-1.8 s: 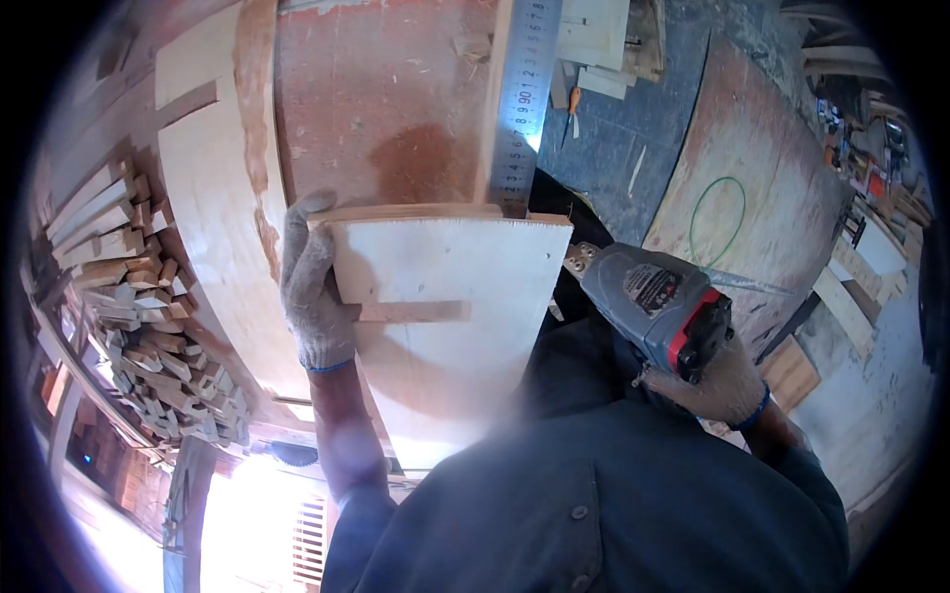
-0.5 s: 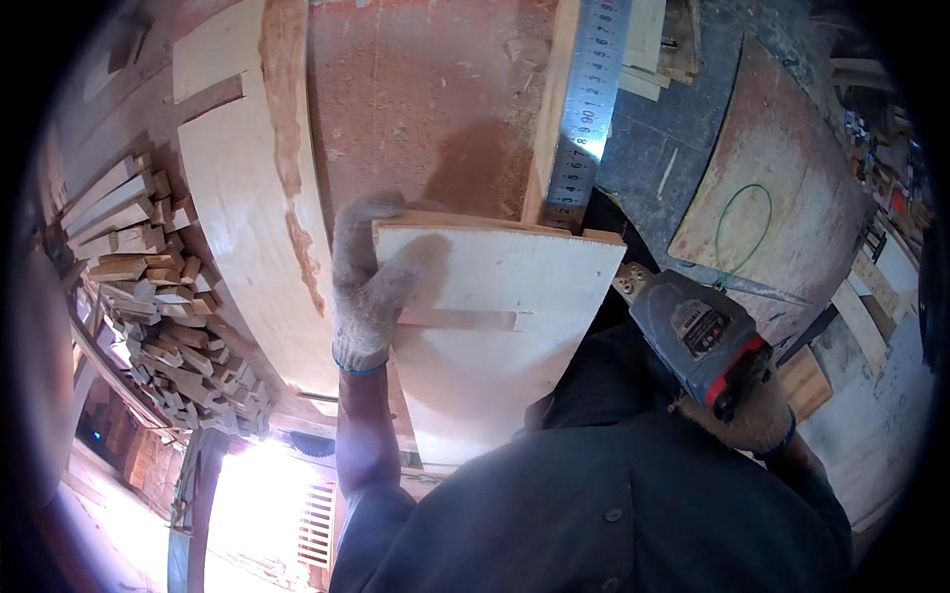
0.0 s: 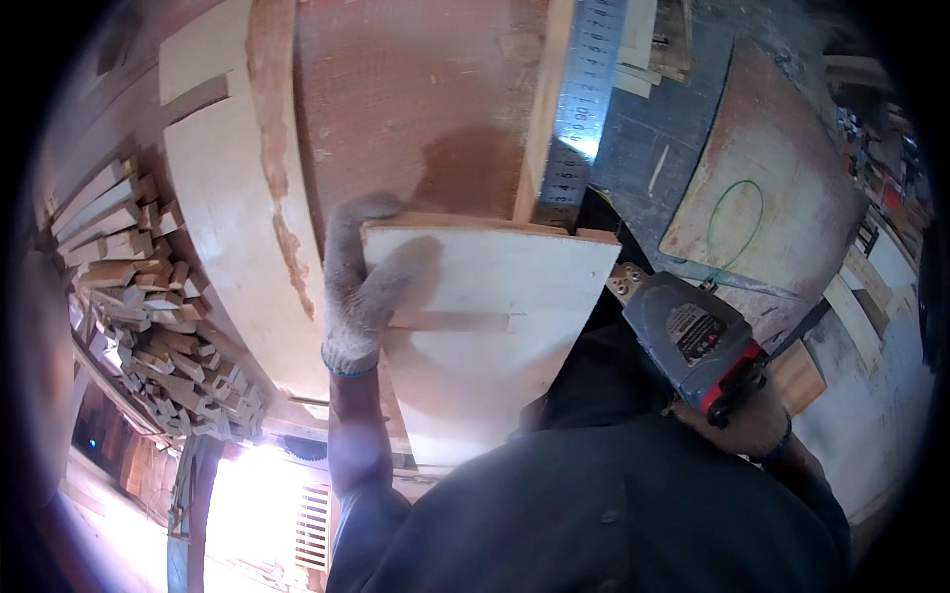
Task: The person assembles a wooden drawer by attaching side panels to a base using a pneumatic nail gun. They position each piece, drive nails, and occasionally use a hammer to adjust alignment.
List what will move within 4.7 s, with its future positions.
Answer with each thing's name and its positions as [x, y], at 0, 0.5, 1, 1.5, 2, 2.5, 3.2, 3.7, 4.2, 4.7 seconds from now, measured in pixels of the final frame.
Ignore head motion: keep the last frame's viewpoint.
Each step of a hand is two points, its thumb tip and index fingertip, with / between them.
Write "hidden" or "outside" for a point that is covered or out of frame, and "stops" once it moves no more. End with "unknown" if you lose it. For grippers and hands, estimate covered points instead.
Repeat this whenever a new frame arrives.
gray and red pneumatic nail gun: [690, 338] [681, 357] [685, 351] [717, 325] [727, 320] [776, 291] [742, 211] [752, 215] [734, 270] [725, 281]
pale notched plywood panel assembly: [478, 341] [472, 340] [472, 340] [460, 341] [451, 345] [467, 332] [455, 336] [449, 337] [445, 336] [454, 336]
left hand: [405, 262]/[393, 201] [401, 261]/[377, 207] [402, 263]/[385, 205] [428, 247]/[403, 192] [440, 252]/[407, 193] [430, 249]/[411, 199] [447, 248]/[419, 185] [443, 246]/[421, 183] [436, 249]/[412, 190] [436, 251]/[417, 193]
right hand: [679, 412]/[680, 363] [669, 451]/[675, 376] [672, 437]/[691, 359] [697, 400]/[705, 361] [704, 385]/[710, 372] [721, 383]/[722, 354] [750, 330]/[738, 268] [743, 338]/[728, 275] [727, 355]/[726, 318] [712, 363]/[709, 321]

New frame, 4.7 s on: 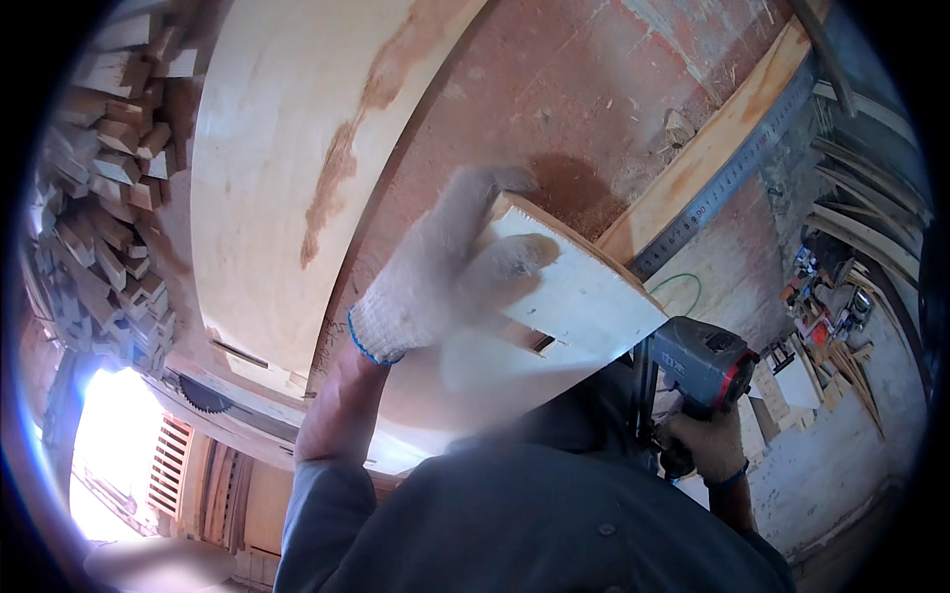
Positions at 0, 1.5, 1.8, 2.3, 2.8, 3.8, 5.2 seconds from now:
gray and red pneumatic nail gun: [701, 362] [661, 343] [661, 344] [741, 309] [741, 363] [674, 376] [705, 348]
pale notched plywood panel assembly: [512, 348] [502, 337] [503, 339] [502, 344] [496, 339] [489, 344] [530, 368]
left hand: [535, 258]/[522, 188] [503, 250]/[503, 173] [500, 235]/[493, 170] [495, 234]/[480, 168] [510, 241]/[500, 168] [523, 233]/[520, 186] [617, 265]/[600, 219]
right hand: [672, 422]/[677, 388] [643, 385]/[655, 380] [644, 388]/[653, 373] [725, 402]/[718, 376] [696, 436]/[698, 402] [631, 441]/[645, 417] [655, 410]/[681, 376]

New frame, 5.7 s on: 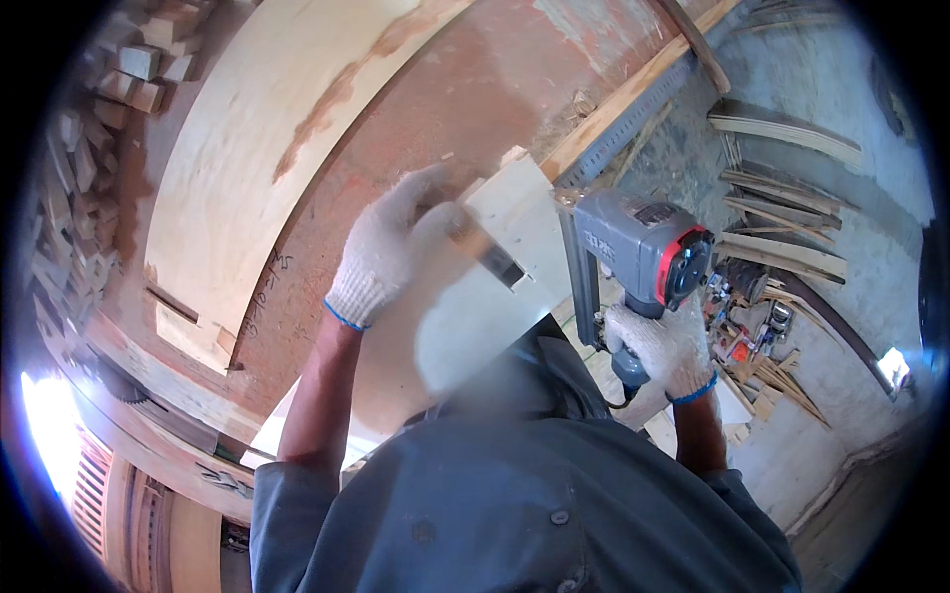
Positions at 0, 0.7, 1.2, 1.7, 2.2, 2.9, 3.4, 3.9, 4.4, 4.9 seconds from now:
gray and red pneumatic nail gun: [638, 249] [649, 255] [643, 255] [629, 242] [668, 220] [649, 213] [648, 211] [648, 207] [650, 207] [650, 225]
pale notched plywood panel assembly: [453, 319] [483, 338] [480, 334] [432, 334] [430, 214] [439, 249] stops
left hand: [454, 212]/[446, 180] [518, 225]/[499, 164] [519, 226]/[495, 157] [384, 331]/[372, 320] [388, 235]/[379, 244] [70, 178]/[49, 195] [83, 232]/[86, 224] [74, 249]/[73, 255] unknown
right hand: [620, 317]/[624, 314] [617, 323]/[629, 299] [614, 315]/[618, 298] [604, 307]/[608, 306] [649, 279]/[648, 286] [632, 261]/[636, 251] [628, 261]/[634, 252] [627, 254]/[632, 245] [625, 256]/[636, 230] [620, 260]/[624, 249]

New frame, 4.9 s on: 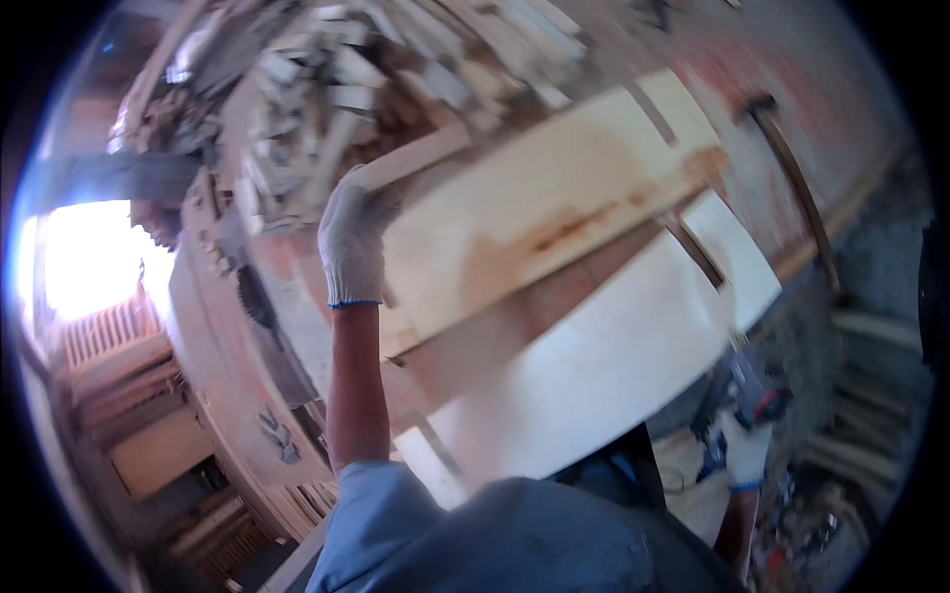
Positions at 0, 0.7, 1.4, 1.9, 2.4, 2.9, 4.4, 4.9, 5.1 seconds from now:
gray and red pneumatic nail gun: [754, 388] [742, 385] [755, 382] [753, 386] [753, 392] [743, 392] [722, 429] [708, 447] [704, 452]
pale notched plywood panel assembly: [594, 363] [594, 363] [594, 363] [594, 363] [594, 363] [594, 363] [640, 341] [612, 353] [616, 347]
short wooden block: [413, 157] [592, 227] [551, 217] stops
wooden brace block: hidden hidden [271, 86] [252, 117] [524, 213] [602, 239] [706, 271] [706, 303] [710, 301]
left hand: [346, 187]/[363, 171] [546, 213]/[547, 202] [294, 90]/[272, 93] [231, 157]/[241, 144] [487, 213]/[492, 205] [578, 264]/[569, 244] [688, 252]/[675, 239] [680, 294]/[686, 273] [686, 289]/[692, 271]
right hand: [725, 410]/[731, 403] [708, 421]/[715, 417] [727, 412]/[737, 396] [725, 413]/[736, 400] [718, 421]/[725, 415] [710, 422]/[714, 420] [693, 464]/[706, 434] [680, 479]/[690, 453] [675, 487]/[682, 464]

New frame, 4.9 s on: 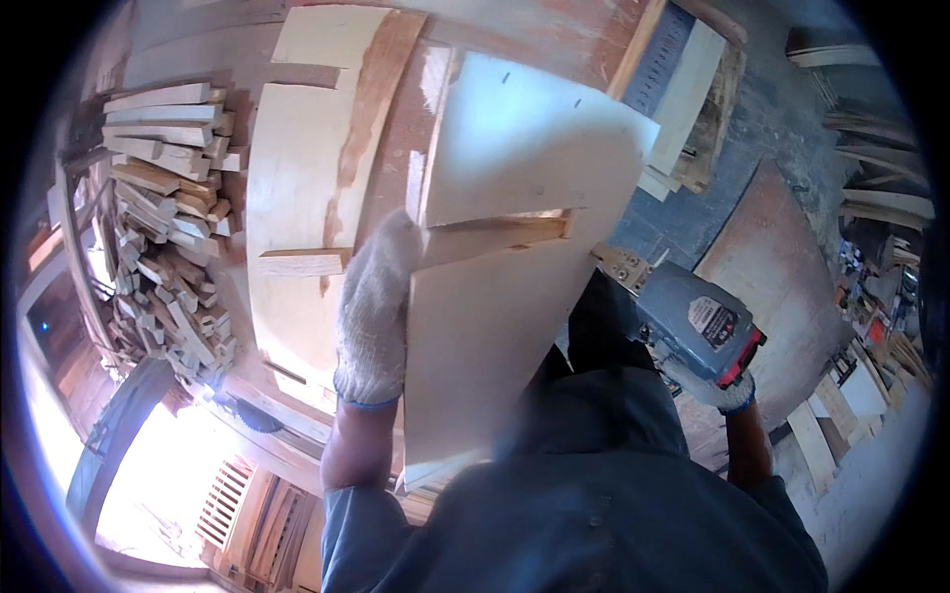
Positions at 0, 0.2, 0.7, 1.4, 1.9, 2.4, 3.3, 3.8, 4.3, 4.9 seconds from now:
gray and red pneumatic nail gun: [698, 322] [704, 318] [718, 314] [716, 317] [715, 318] [701, 326] [699, 338] [699, 316] [677, 308] [684, 320]
pale notched plywood panel assembly: [490, 304] [489, 295] [504, 291] [502, 289] [497, 291] [487, 288] [498, 288] [521, 301] [523, 304] [545, 325]
wooden brace block: [487, 237] [486, 235] [479, 236] [477, 243] [480, 242] [479, 235] [488, 205] [510, 196] [517, 190] [567, 197]
left hand: [421, 270]/[420, 232] [427, 257]/[421, 228] [414, 254]/[420, 244] [396, 258]/[445, 227] [454, 296]/[436, 223] [442, 282]/[424, 219] [442, 214]/[449, 185] [474, 210]/[484, 183] [483, 209]/[494, 200] [550, 235]/[548, 218]
right hand: [677, 374]/[677, 340] [685, 374]/[683, 344] [716, 344]/[699, 336] [710, 324]/[690, 331] [708, 334]/[690, 337] [694, 371]/[688, 346] [685, 406]/[692, 363] [658, 396]/[671, 344] [669, 375]/[670, 346] [646, 385]/[668, 351]

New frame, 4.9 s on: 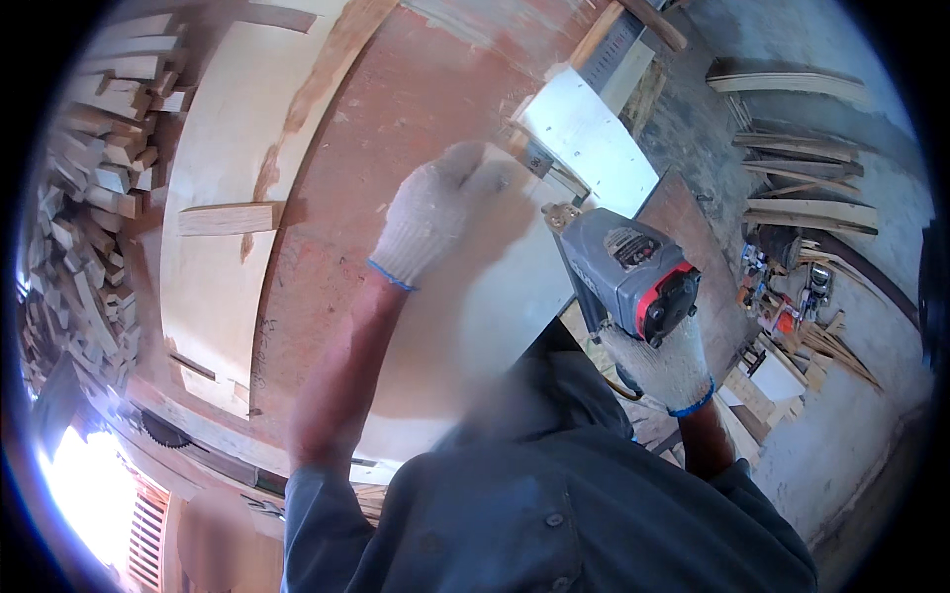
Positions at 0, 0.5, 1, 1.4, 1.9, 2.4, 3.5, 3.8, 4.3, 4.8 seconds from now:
gray and red pneumatic nail gun: [626, 273] [626, 256] [622, 225] [620, 235] [614, 226] [649, 230] [573, 176] [582, 182] [600, 177] [590, 180]
pale notched plywood panel assembly: [478, 296] [482, 299] [495, 291] [496, 290] [470, 306] [404, 340] [362, 302] stops
wooden brace block: [522, 151] [526, 148] [519, 140] [520, 139] [521, 137] [477, 155] hidden hidden hidden hidden
long curved wooden strip: hidden hidden hidden hidden hidden hidden [67, 161] [68, 161] [150, 241] [170, 281]
left hand: [506, 183]/[500, 173] [507, 171]/[499, 168] [444, 137]/[453, 130] [440, 133]/[446, 123] [420, 209]/[412, 185] [343, 385]/[329, 398] [95, 141]/[95, 142] [115, 143]/[116, 143] [180, 317]/[168, 288] [150, 267]/[151, 226]
right hand: [597, 337]/[612, 305] [598, 317]/[609, 292] [588, 301]/[603, 271] [592, 298]/[602, 290] [586, 292]/[594, 288] [620, 307]/[621, 306] [546, 271]/[546, 266] [543, 268]/[544, 264] [553, 273]/[551, 252] [535, 281]/[530, 251]

